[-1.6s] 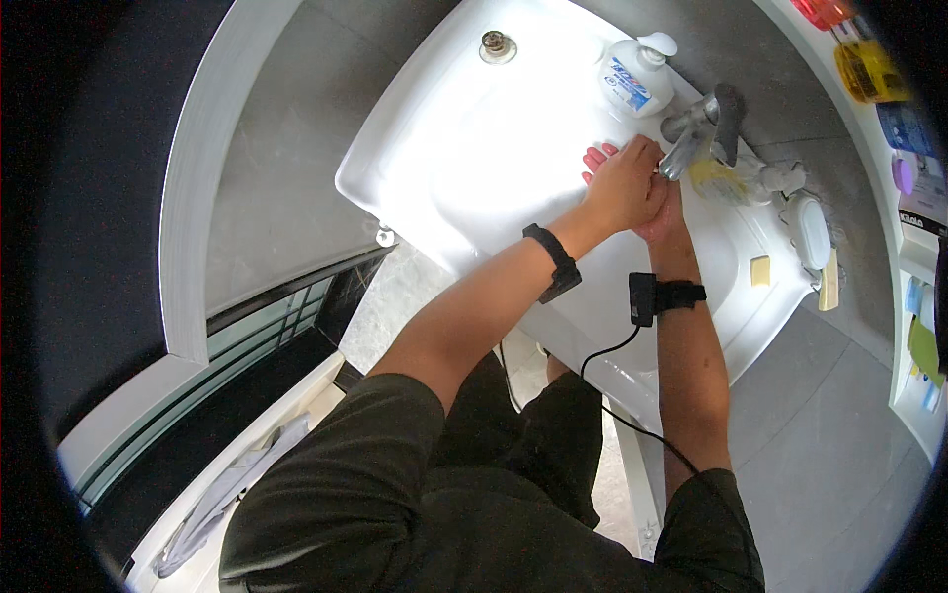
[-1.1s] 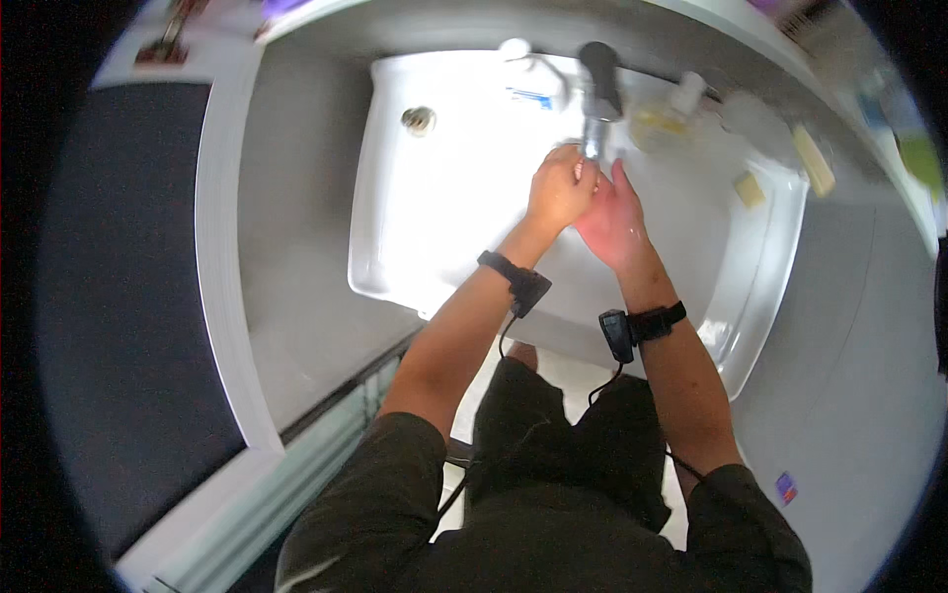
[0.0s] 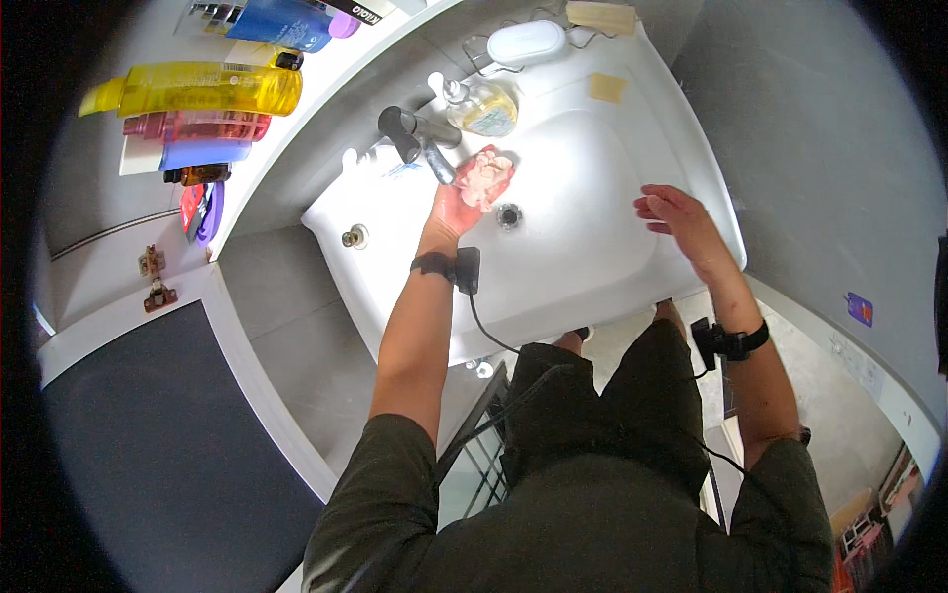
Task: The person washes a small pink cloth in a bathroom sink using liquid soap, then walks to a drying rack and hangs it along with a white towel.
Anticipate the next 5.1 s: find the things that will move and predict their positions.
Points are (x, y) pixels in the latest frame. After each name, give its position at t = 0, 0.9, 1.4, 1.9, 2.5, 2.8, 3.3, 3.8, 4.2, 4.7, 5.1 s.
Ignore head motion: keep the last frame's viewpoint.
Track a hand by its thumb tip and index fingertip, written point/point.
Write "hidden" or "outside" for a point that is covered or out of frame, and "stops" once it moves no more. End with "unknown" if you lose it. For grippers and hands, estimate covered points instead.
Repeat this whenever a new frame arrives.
small pink cloth: (484, 176) (579, 148) (478, 251) (398, 341) (399, 345) (408, 265) (460, 179) (469, 183) (467, 185) (490, 234) (524, 225)
metal faucet lever: (400, 133) (400, 133) (400, 133) (400, 133) (400, 133) (400, 133) (400, 133) (400, 133) (397, 127) (402, 153) (402, 153)
left hand: (470, 157)/(497, 156) (581, 130)/(581, 123) (564, 278)/(557, 280) (397, 321)/(401, 313) (397, 350)/(384, 323) (429, 255)/(431, 250) (457, 163)/(461, 164) (465, 207)/(467, 183) (393, 158)/(389, 110) (455, 210)/(484, 206) (516, 183)/(531, 171)
right hand: (654, 198)/(643, 194) (732, 203)/(712, 203) (733, 225)/(710, 225) (551, 312)/(549, 303) (401, 300)/(384, 335) (411, 249)/(405, 281) (500, 182)/(492, 210) (461, 146)/(451, 162) (456, 153)/(460, 160) (466, 230)/(468, 219) (540, 178)/(533, 175)

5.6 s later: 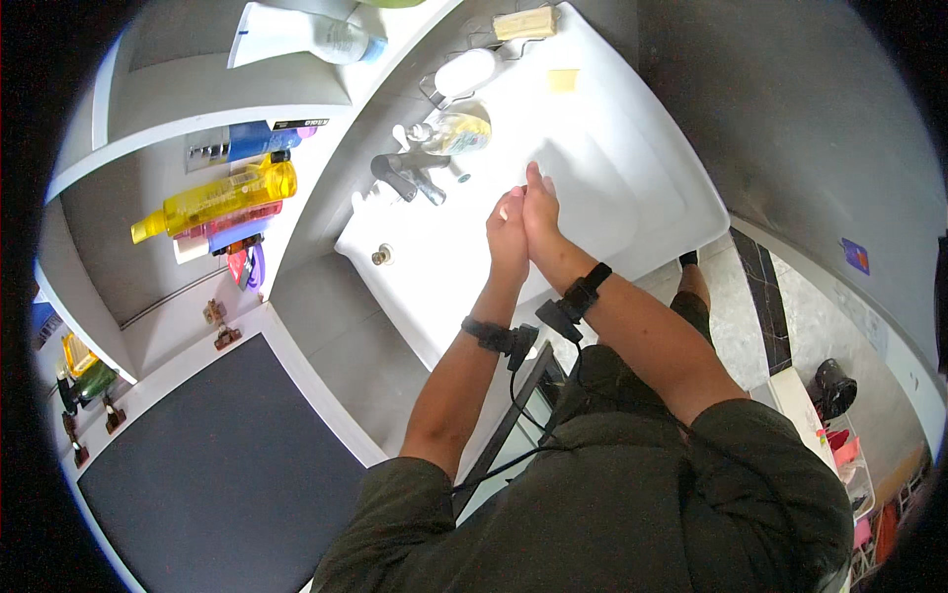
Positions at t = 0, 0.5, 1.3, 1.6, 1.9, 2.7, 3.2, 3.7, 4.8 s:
small pink cloth: (525, 225) (562, 211) hidden hidden hidden (422, 394) (406, 377) (418, 376) (357, 411)
left hand: (516, 195)/(528, 191) (557, 203)/(566, 218) (531, 233)/(540, 248) (487, 282)/(497, 291) (460, 349)/(464, 332) (423, 397)/(399, 381) (426, 424)/(419, 407) (460, 494)/(460, 489) (496, 514)/(501, 513)
right hand: (534, 168)/(542, 182) (578, 201)/(556, 206) (533, 234)/(518, 238) (498, 257)/(474, 275) (432, 301)/(430, 322) (403, 389)/(406, 377) (404, 389)/(408, 379) (423, 382)/(430, 385) (363, 419)/(373, 414)

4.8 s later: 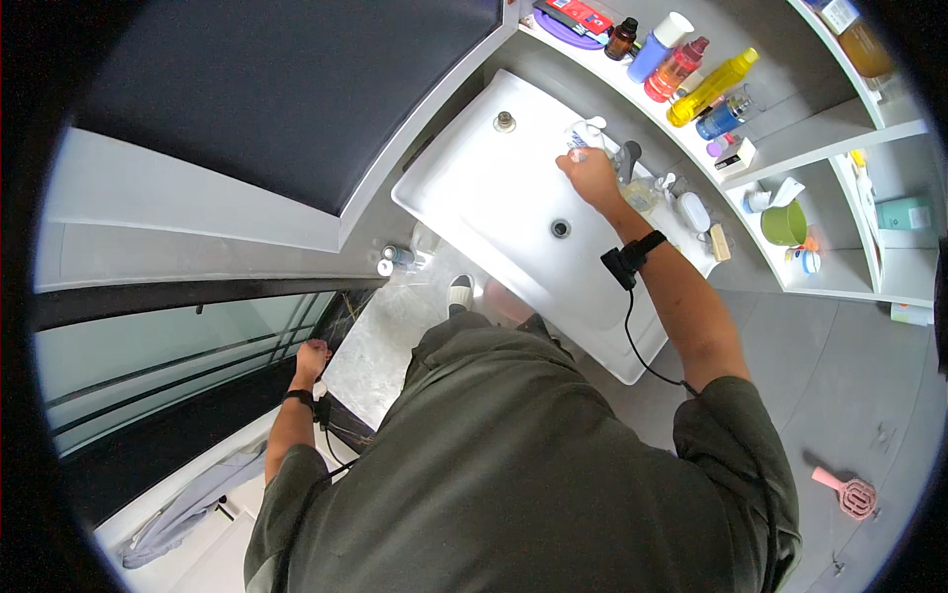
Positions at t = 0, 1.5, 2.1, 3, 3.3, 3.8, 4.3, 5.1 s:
small pink cloth: (576, 154) (686, 312) (674, 271) (665, 342) (653, 390) (612, 573) outside outside
left hand: (323, 343)/(326, 347) (596, 218)/(597, 187) (602, 222)/(613, 203) (658, 288)/(647, 282) (635, 318)/(622, 309) (619, 558)/(642, 554) outside outside
right hand: (563, 160)/(574, 174) (678, 306)/(678, 305) (679, 264)/(670, 256) (705, 363)/(705, 343) (694, 434)/(678, 430) (622, 587)/(627, 573) outside outside

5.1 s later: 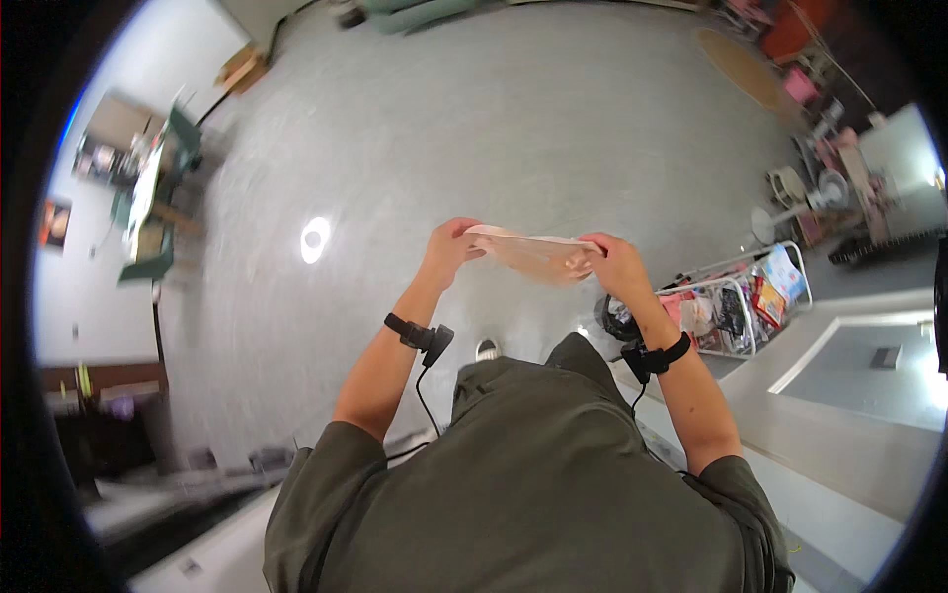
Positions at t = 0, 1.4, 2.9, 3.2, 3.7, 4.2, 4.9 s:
small pink cloth: (536, 255) (722, 8) (774, 15) (784, 8) (808, 12) (819, 18) (836, 20)
left hand: (475, 233)/(482, 226) outside (763, 2)/(763, 4) outside (802, 2)/(802, 3) (813, 9)/(813, 10) unknown
right hand: (592, 254)/(586, 245) (744, 27)/(743, 30) (786, 27)/(783, 27) (797, 19)/(794, 17) (816, 21)/(815, 22) (827, 27)/(826, 28) (841, 28)/(840, 28)

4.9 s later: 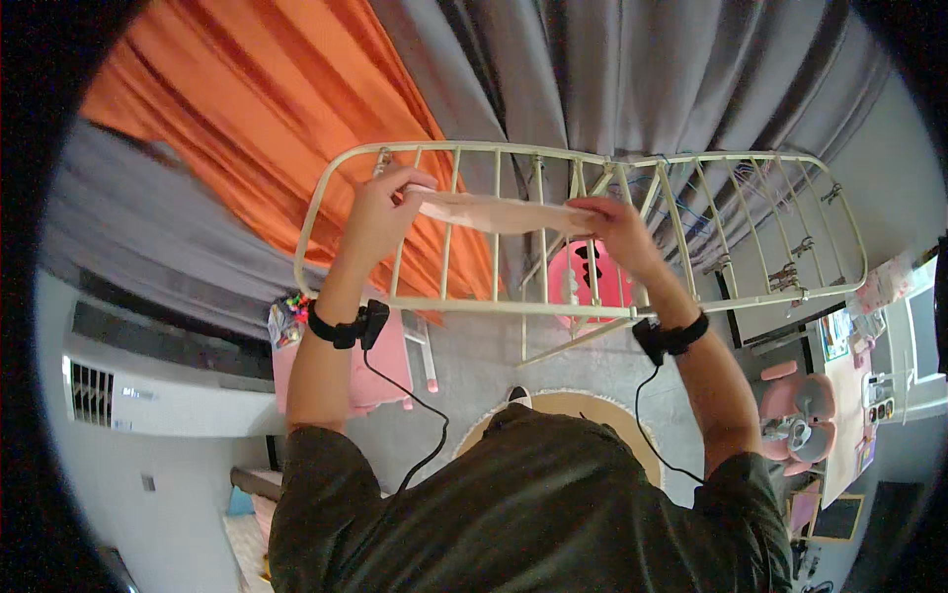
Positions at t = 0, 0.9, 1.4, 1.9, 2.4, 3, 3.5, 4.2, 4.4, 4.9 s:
small pink cloth: (505, 215) (508, 252) (502, 248) (503, 238) (498, 235) (505, 244) (497, 232) (515, 215) stops
left hand: (417, 192)/(430, 181) (490, 200)/(491, 188) (498, 175)/(492, 176) (505, 167)/(500, 170) (497, 163)/(496, 166) (505, 153)/(510, 152) (495, 173)/(497, 169) (495, 158)/(494, 153) (505, 208)/(513, 200) (647, 445)/(649, 440)
right hand: (583, 217)/(569, 206) (515, 279)/(500, 271) (516, 277)/(499, 262) (519, 269)/(521, 259) (526, 259)/(526, 250) (525, 269)/(524, 259) (502, 254)/(500, 242) (545, 288)/(542, 271) (624, 327)/(622, 314) (705, 549)/(707, 542)

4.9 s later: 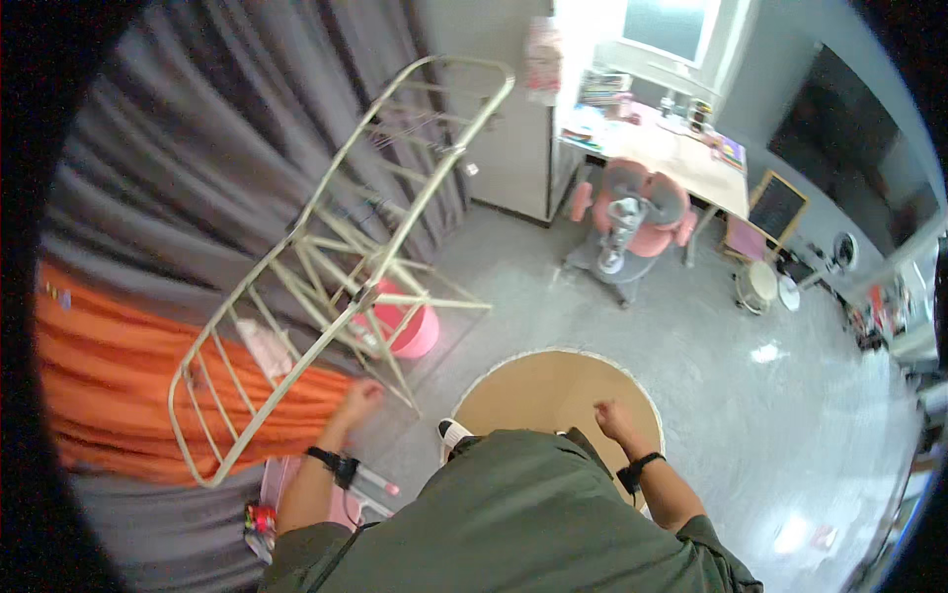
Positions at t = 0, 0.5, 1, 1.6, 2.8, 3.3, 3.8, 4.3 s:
left hand: (380, 395)/(382, 390) (639, 322)/(634, 324) (765, 293)/(760, 294) (778, 263)/(774, 262) (844, 305)/(840, 303) (859, 324)/(858, 320) (886, 323)/(884, 322) (874, 331)/(872, 327)
right hand: (598, 413)/(597, 405) (746, 486)/(742, 486) (741, 453)/(736, 452) (804, 463)/(800, 464) (844, 449)/(841, 451) (862, 440)/(858, 443) (870, 439)/(867, 442) (909, 417)/(907, 419)

